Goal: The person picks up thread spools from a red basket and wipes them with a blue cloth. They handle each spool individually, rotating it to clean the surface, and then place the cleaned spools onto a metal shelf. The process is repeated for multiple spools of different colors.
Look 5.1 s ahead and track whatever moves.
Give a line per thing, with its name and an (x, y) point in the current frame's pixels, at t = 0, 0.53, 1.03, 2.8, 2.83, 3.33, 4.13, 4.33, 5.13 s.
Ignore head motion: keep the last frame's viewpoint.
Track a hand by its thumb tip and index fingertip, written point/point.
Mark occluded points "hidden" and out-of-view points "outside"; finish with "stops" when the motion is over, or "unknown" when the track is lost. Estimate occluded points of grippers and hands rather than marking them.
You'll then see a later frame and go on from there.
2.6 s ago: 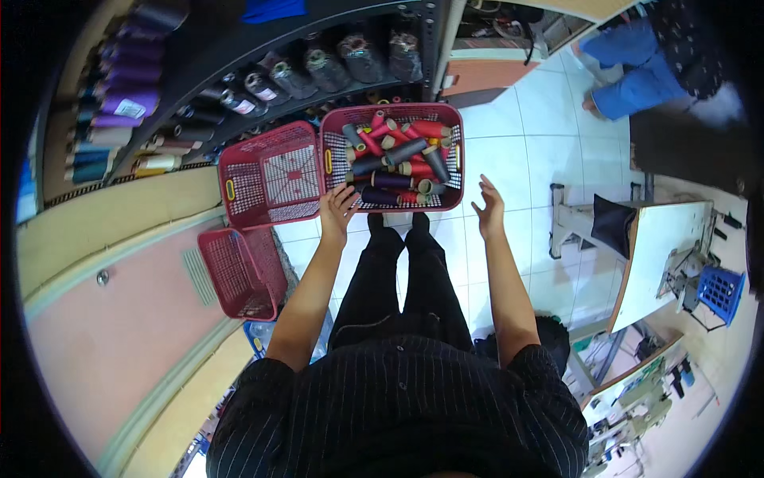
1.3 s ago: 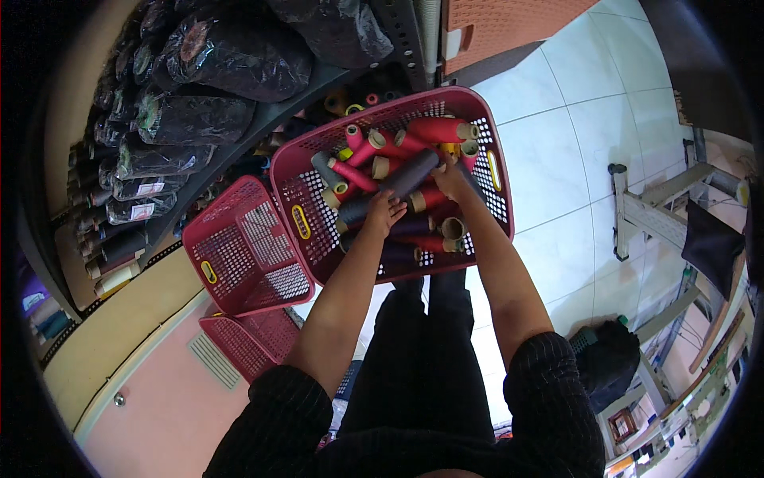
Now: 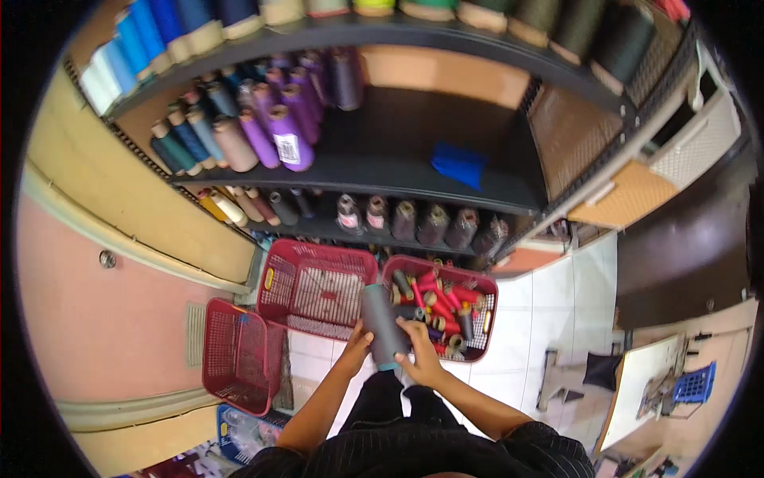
gray thread spool with teal core: (383, 326) (282, 291) (300, 255) (420, 263) (403, 266) (297, 200) (232, 270) (262, 211) (231, 248)
blue cloth: (458, 164) (451, 166) (304, 283) (482, 251) (459, 246) (277, 237) (287, 212) (307, 221) (230, 234)
left hand: (367, 333)/(372, 319) (259, 300)/(273, 276) (314, 271)/(304, 246) (369, 285)/(410, 209) (344, 291)/(391, 204) (288, 215)/(297, 189) (220, 302)/(202, 207) (199, 207)/(238, 177) (202, 274)/(237, 206)
right hand: (400, 348)/(410, 317) (454, 175)/(462, 165) (313, 289)/(305, 246) (468, 273)/(449, 246) (464, 258)/(427, 252) (287, 261)/(290, 199) (304, 205)/(280, 219) (296, 236)/(299, 204) (223, 258)/(244, 200)

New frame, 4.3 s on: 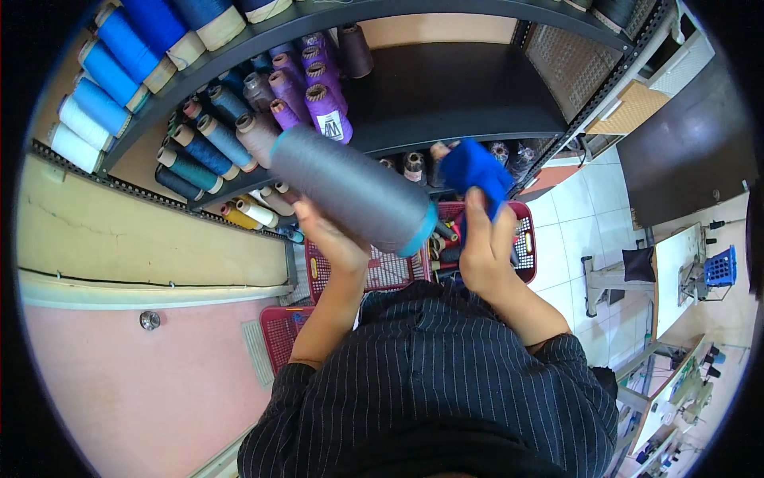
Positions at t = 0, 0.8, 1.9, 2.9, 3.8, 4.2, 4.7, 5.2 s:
gray thread spool with teal core: (353, 191) (370, 233) (354, 252) (547, 235) (571, 201) (557, 238) (569, 270) (619, 346)
blue cloth: (475, 174) (416, 202) (381, 232) hidden (579, 229) (574, 214) (592, 256) (637, 303)
left hand: (287, 208)/(314, 164) (362, 268)/(344, 190) (338, 250)/(334, 207) (571, 248)/(534, 184) (552, 203)/(548, 183) (529, 229)/(539, 195) (584, 273)/(523, 238) (611, 351)/(626, 347)
right hand: (460, 192)/(439, 165) (403, 236)/(387, 173) (382, 260)/(376, 216) (564, 218)/(535, 217) (575, 251)/(592, 205) (589, 214)/(556, 220) (596, 261)/(572, 234) (648, 312)/(605, 285)

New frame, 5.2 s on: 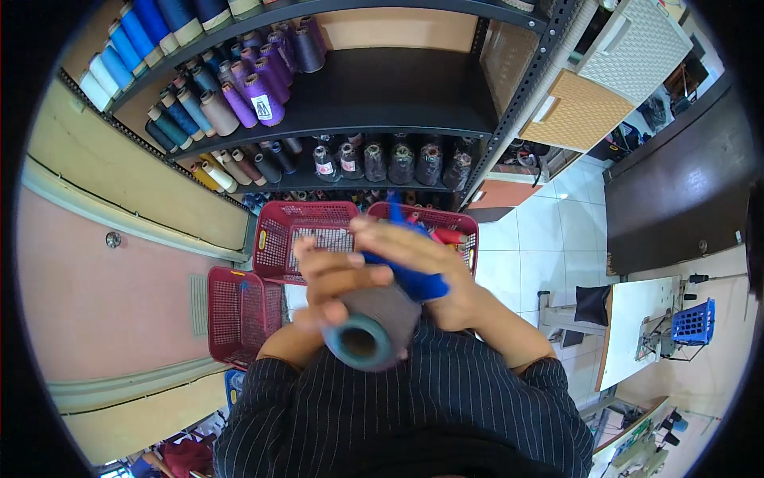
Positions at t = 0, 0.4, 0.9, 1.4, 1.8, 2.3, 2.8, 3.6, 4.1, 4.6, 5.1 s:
gray thread spool with teal core: (372, 320) (395, 263) (385, 237) (387, 207) (399, 225) (405, 184) (360, 172) (298, 156) (244, 179) (241, 191) (216, 208)
blue cloth: (413, 272) (437, 203) (456, 207) (478, 215) (427, 205) (430, 188) (419, 160) (342, 160) (314, 175) (285, 247) (259, 192)
left hand: (410, 347)/(346, 308) (370, 302)/(326, 227) (400, 273)/(388, 209) (351, 228)/(334, 146) (356, 276)/(362, 165) (399, 204)/(393, 169) (309, 159)/(345, 150) (323, 188)/(324, 145) (216, 216)/(247, 145) (196, 208)/(200, 140) (171, 202)/(190, 172)
right hand: (421, 287)/(361, 233) (450, 196)/(410, 196) (476, 186)/(429, 171) (505, 193)/(476, 182) (432, 202)/(407, 216) (423, 202)/(432, 152) (420, 163)/(402, 148) (332, 161)/(338, 132) (317, 146)/(303, 170) (322, 172)/(302, 195) (256, 172)/(260, 186)

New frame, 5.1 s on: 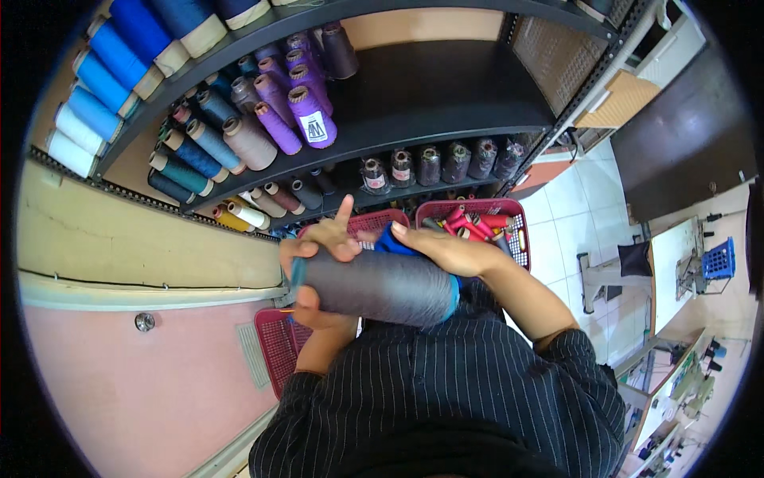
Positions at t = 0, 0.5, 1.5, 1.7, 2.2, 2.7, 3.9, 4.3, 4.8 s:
gray thread spool with teal core: (375, 287) (364, 238) (367, 131) (375, 112) (355, 91) (360, 89) (346, 67) stops
blue cloth: (394, 243) (437, 201) (481, 102) stops
left hand: (297, 300)/(310, 245) (383, 226)/(355, 205) (375, 109)/(361, 103) (385, 92)/(370, 87) (390, 110)/(343, 97) (378, 101)/(348, 90) (385, 104)/(360, 81) (433, 211)/(426, 182) (490, 270)/(492, 244)
right hand: (395, 222)/(376, 231) (399, 246)/(381, 187) (421, 133)/(423, 101) (381, 151)/(394, 109) (370, 117)/(375, 94) (368, 98)/(376, 88) (420, 104)/(416, 100) (575, 269)/(582, 261) (533, 316)/(530, 318)

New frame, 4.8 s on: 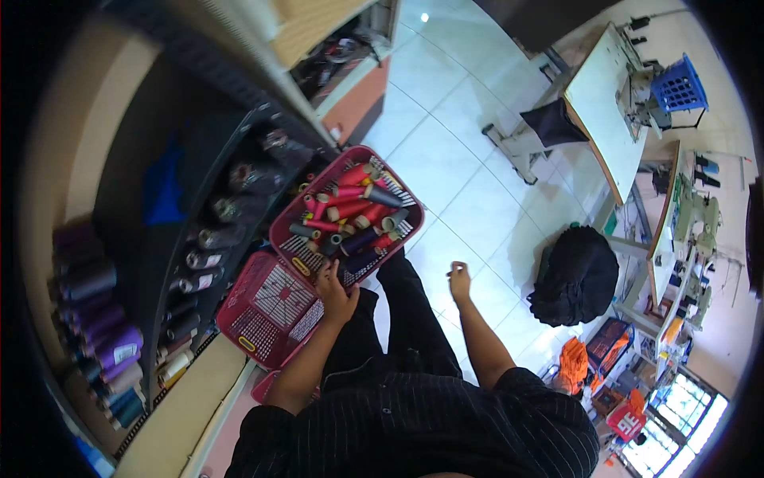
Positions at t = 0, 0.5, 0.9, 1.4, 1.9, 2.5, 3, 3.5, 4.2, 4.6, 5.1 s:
gray thread spool with tan core: (383, 196) (383, 196) (383, 200) (407, 219) (360, 271) (239, 430) (231, 448) outside outside outside outside
blue cloth: (162, 185) (162, 185) (162, 185) (162, 185) (162, 185) (162, 185) (170, 278) outside outside (219, 473) (231, 477)
left hand: (355, 284)/(335, 260) (381, 240)/(384, 230) (367, 202)/(359, 194) (406, 242)/(402, 233) (319, 293)/(324, 278) (232, 439)/(239, 411) (217, 443)/(213, 428) outside/(178, 448) outside outside outside
right hand: (453, 264)/(453, 265) (407, 236)/(410, 237) (392, 209)/(398, 207) (426, 207)/(407, 214) (349, 236)/(335, 247) (190, 217)/(168, 193) (151, 266)/(170, 259) outside outside/(194, 473) outside/(213, 460) outside/(225, 466)

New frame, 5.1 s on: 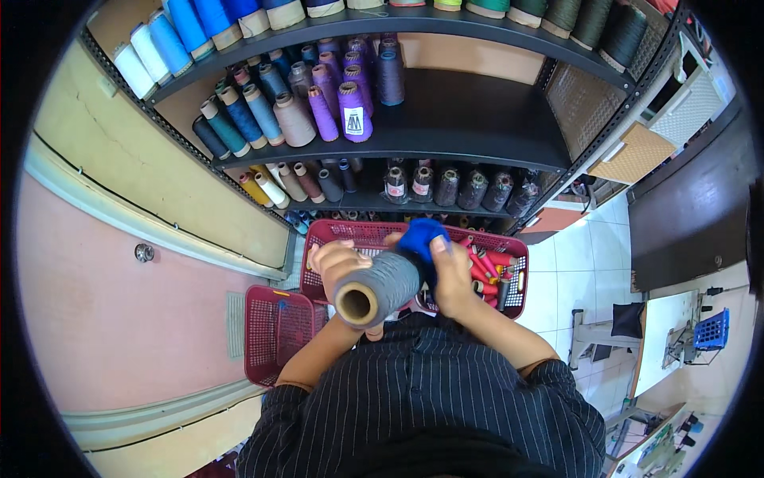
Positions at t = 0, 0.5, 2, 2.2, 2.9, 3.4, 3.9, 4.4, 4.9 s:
gray thread spool with tan core: (378, 288) (398, 286) (542, 294) (532, 285) (505, 306) (379, 299) (354, 294) (332, 253) (364, 254)
blue cloth: (423, 243) (445, 239) (591, 267) (559, 265) (527, 253) (410, 269) (389, 272) (374, 271) (423, 259)
left hand: (396, 301)/(363, 263) (401, 343)/(382, 262) (543, 337)/(525, 269) (545, 321)/(528, 260) (489, 357)/(482, 276) (364, 332)/(346, 267) (329, 332)/(336, 262) (353, 279)/(329, 231) (316, 241)/(349, 212)
right hand: (436, 235)/(398, 238) (462, 226)/(426, 225) (604, 270)/(575, 247) (563, 269)/(528, 261) (546, 235)/(526, 253) (419, 270)/(397, 266) (393, 275)/(376, 259) (371, 279)/(359, 231) (424, 267)/(404, 230)

